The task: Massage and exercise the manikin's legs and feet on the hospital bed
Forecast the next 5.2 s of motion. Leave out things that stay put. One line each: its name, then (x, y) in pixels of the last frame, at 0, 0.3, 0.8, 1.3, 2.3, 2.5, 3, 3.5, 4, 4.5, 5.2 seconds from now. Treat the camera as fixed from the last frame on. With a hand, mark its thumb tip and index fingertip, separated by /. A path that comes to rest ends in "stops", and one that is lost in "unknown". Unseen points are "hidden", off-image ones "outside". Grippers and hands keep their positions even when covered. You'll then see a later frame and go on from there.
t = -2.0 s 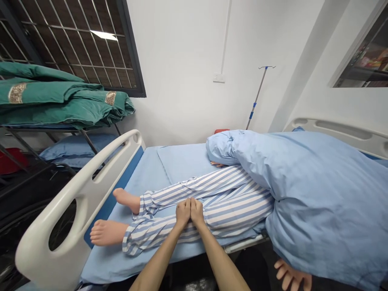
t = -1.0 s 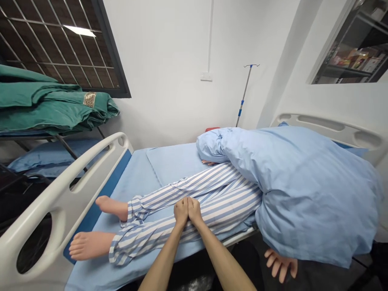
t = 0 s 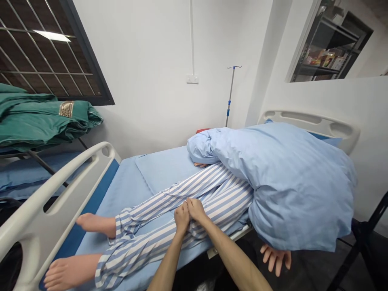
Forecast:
left hand: (185, 202)/(188, 212) (185, 202)/(187, 212) (193, 201)/(197, 208) (195, 199)/(198, 208) (202, 195)/(205, 205) (206, 192)/(210, 202) (208, 197)/(210, 207) (211, 193)/(215, 201) (212, 187)/(215, 197) (215, 188)/(220, 195) (222, 184)/(226, 190)
right hand: (187, 197)/(187, 208) (191, 199)/(191, 209) (195, 195)/(194, 206) (200, 196)/(198, 205) (209, 191)/(207, 201) (212, 190)/(210, 199) (212, 190)/(212, 199) (214, 188)/(213, 199) (221, 186)/(221, 196) (217, 186)/(218, 194) (226, 182)/(226, 191)

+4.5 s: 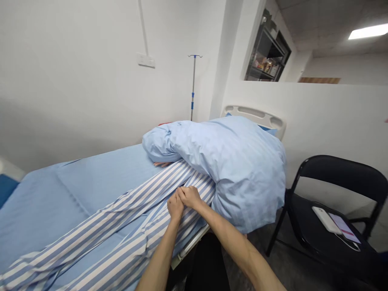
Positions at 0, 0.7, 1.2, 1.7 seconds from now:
left hand: (178, 190)/(183, 198) (185, 185)/(190, 190) (185, 184)/(191, 192) (191, 183)/(195, 187)
right hand: (179, 189)/(181, 197) (189, 182)/(189, 191) (192, 179)/(193, 189) (192, 177)/(193, 185)

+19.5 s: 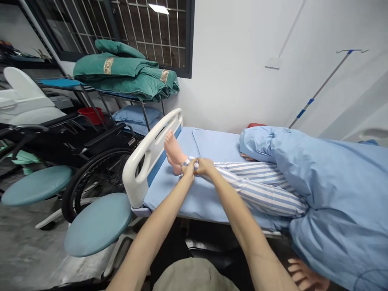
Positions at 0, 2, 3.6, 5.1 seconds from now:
manikin's left leg in striped pajamas: (233, 183) (225, 195) (219, 195) (219, 195)
manikin's right leg in striped pajamas: (233, 170) (233, 170) (221, 165) (247, 142)
left hand: (196, 160)/(189, 160) (166, 196)/(163, 197) (194, 174)/(197, 164) (210, 162)/(208, 157)
right hand: (193, 173)/(197, 162) (182, 179)/(180, 173) (223, 174)/(221, 164) (247, 169)/(253, 159)

